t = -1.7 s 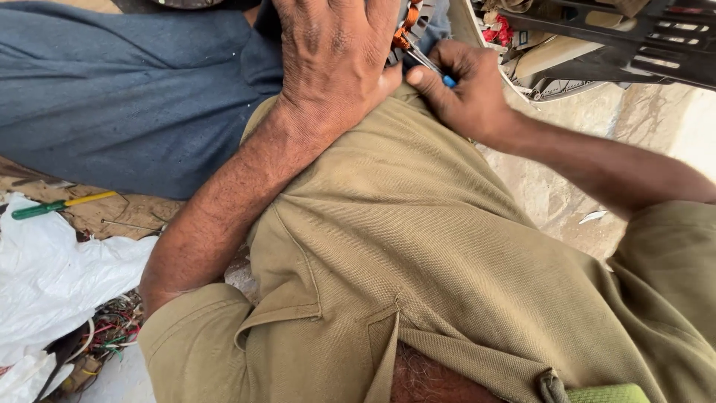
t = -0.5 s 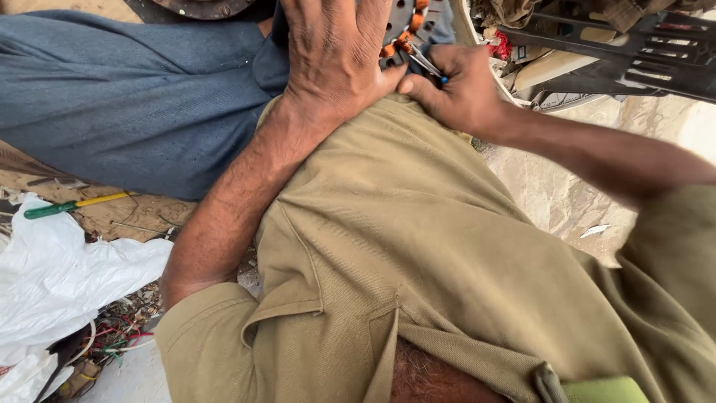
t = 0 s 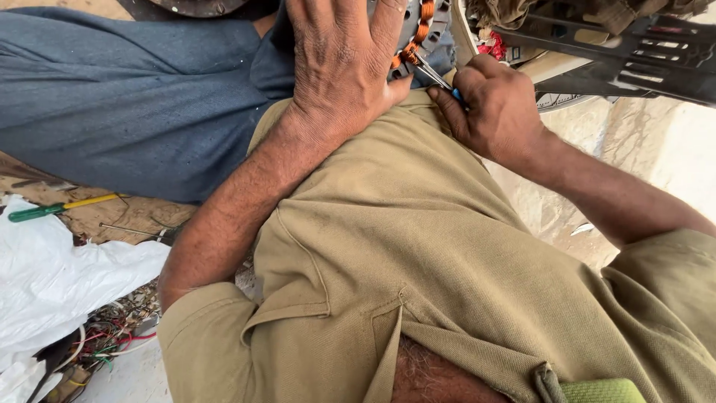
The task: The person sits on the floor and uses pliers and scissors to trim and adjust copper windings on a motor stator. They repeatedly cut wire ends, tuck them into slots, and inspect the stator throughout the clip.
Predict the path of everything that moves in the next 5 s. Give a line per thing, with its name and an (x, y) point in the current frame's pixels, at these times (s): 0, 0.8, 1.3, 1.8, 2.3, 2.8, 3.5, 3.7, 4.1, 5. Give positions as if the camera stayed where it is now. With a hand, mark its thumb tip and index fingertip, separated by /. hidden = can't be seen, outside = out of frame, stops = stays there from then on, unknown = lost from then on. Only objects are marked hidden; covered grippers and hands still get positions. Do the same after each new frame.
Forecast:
motor stator with copper windings: (407, 22) (402, 26) (408, 14) (406, 9) (408, 10) (405, 19) (395, 13) (408, 21) (402, 17) (379, 12)
blue-handled wire cutter pliers: (439, 78) (448, 77) (464, 90) (454, 73) (452, 74) (442, 79) (436, 65) (440, 61) (429, 68) (436, 74)
left hand: (405, 71)/outside (409, 76)/outside (411, 75)/outside (391, 49)/outside (399, 62)/outside (396, 60)/outside (394, 59)/outside (371, 28)/outside (395, 52)/outside (390, 66)/outside
right hand: (431, 94)/(459, 95) (453, 97)/(447, 91) (484, 131)/(434, 105) (452, 80)/(449, 96) (456, 81)/(442, 93) (418, 101)/(436, 91) (442, 87)/(444, 68) (440, 75)/(462, 81) (425, 86)/(437, 78) (434, 100)/(426, 74)

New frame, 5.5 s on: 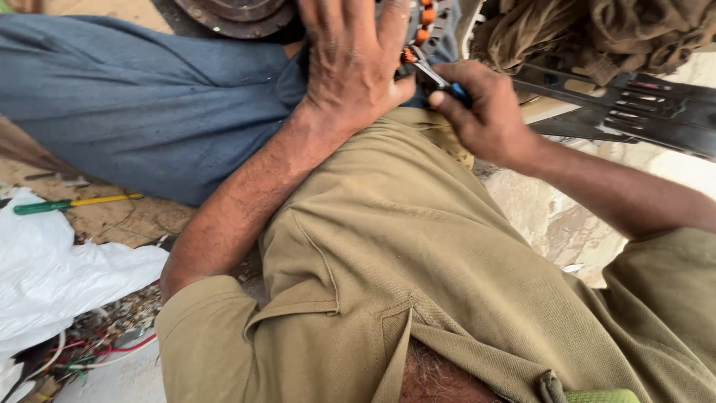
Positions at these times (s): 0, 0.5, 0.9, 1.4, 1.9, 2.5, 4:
blue-handled wire cutter pliers: (441, 82) (458, 92) (442, 80) (453, 80) (450, 71) (454, 88) (451, 82)
left hand: (413, 74)/outside (412, 87)/outside (405, 73)/outside (410, 76)/outside (400, 72)/outside (416, 90)/outside (405, 80)/outside
right hand: (428, 102)/(426, 77) (434, 124)/(447, 116) (407, 100)/(430, 87) (446, 107)/(458, 118) (446, 90)/(454, 107) (430, 118)/(445, 106) (428, 116)/(437, 117)

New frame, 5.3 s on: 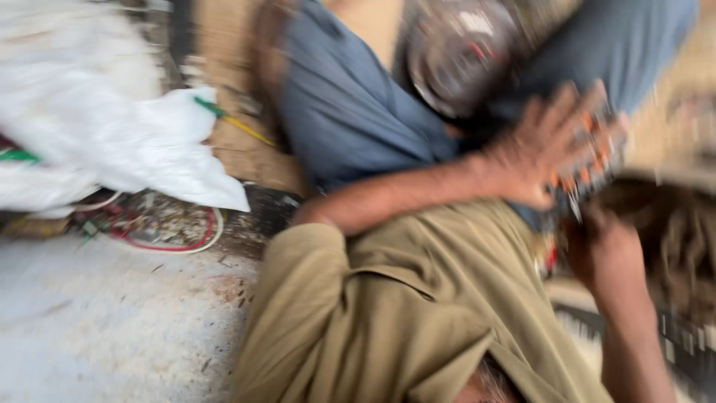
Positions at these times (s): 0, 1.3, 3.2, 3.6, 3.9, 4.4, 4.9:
motor stator with copper windings: (580, 148) (413, 75) (415, 77) (417, 76) (418, 74) (414, 72) (442, 95)
blue-handled wire cutter pliers: (576, 209) (527, 203) stops
left hand: (542, 200)/(621, 126) (426, 97)/(408, 50) (417, 106)/(412, 54) (420, 102)/(420, 55) (423, 102)/(426, 50) (419, 95)/(420, 46) (441, 121)/(446, 74)
right hand: (566, 223)/(572, 219) (438, 157)/(440, 138) unknown

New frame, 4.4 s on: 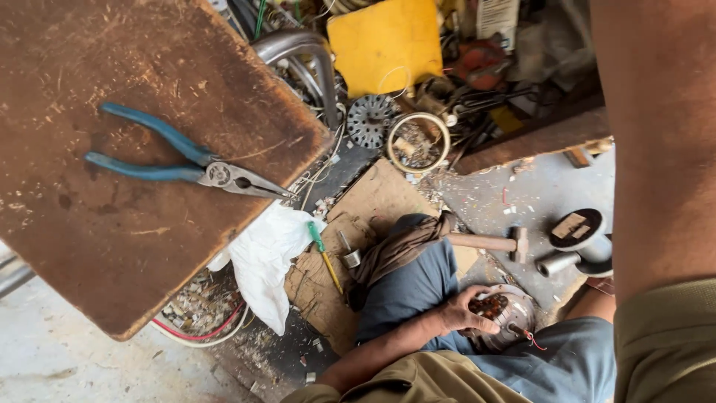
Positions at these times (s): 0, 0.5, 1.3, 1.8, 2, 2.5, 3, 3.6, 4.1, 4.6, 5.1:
motor stator with copper windings: (488, 307) (505, 338) (495, 329) outside outside outside outside outside outside outside outside
left hand: (493, 328)/(493, 291) (502, 357)/(508, 324) (501, 322)/(502, 312) (603, 395)/(614, 401) outside (631, 378)/outside outside/(665, 376) outside outside unknown
right hand: (499, 90)/(500, 91) outside/(707, 184) outside outside outside outside outside outside outside outside outside

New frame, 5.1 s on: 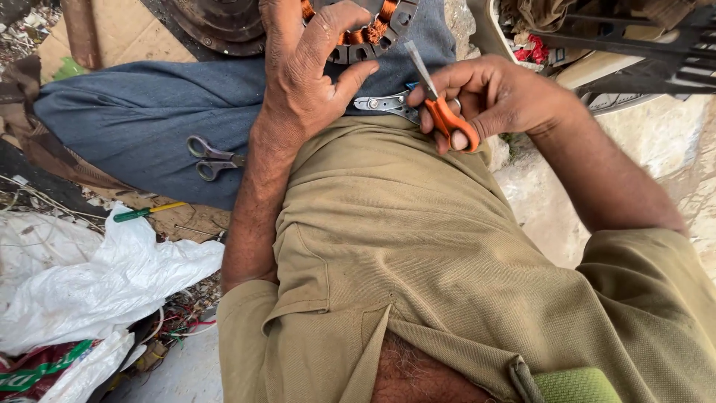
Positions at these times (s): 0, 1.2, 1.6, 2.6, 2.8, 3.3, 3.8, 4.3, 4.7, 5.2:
motor stator with copper windings: (358, 16) (371, 20) (370, 15) (371, 22) (370, 25) (373, 20) (370, 26) (375, 26) (363, 26) (351, 27)
orange-handled scissors: (437, 104) (428, 67) (425, 65) (425, 75) (427, 72) (431, 65) (457, 92) (408, 127) (414, 129) (414, 129)
left hand: (374, 68)/(357, 25) (387, 68)/(374, 40) (384, 68)/(377, 41) (389, 70)/(375, 50) (391, 71)/(379, 52) (392, 72)/(378, 48) (395, 66)/(375, 50) (374, 46)/(367, 46) (371, 50)/(358, 52) (367, 53)/(356, 55)
right hand: (463, 140)/(412, 98) (464, 85)/(406, 65) (463, 96)/(407, 69) (449, 107)/(406, 75) (452, 105)/(408, 77) (452, 98)/(407, 69) (479, 128)/(444, 78) (444, 137)/(436, 125) (389, 68)/(383, 34) (380, 50)/(377, 34)

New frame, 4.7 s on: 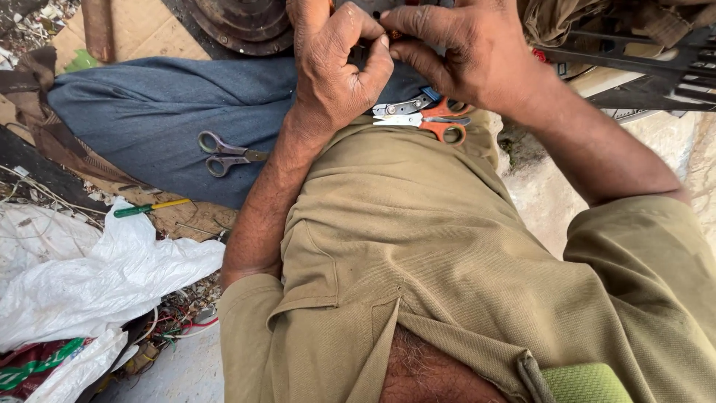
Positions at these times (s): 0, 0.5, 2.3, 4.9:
motor stator with copper windings: (375, 13) (362, 14) (374, 20) (158, 122)
left hand: (380, 39)/(367, 41) (375, 42)/(365, 43) (407, 58)/outside (119, 143)/(125, 96)
right hand: (399, 56)/(395, 20) (390, 39)/(389, 21) (418, 25)/(432, 1) outside

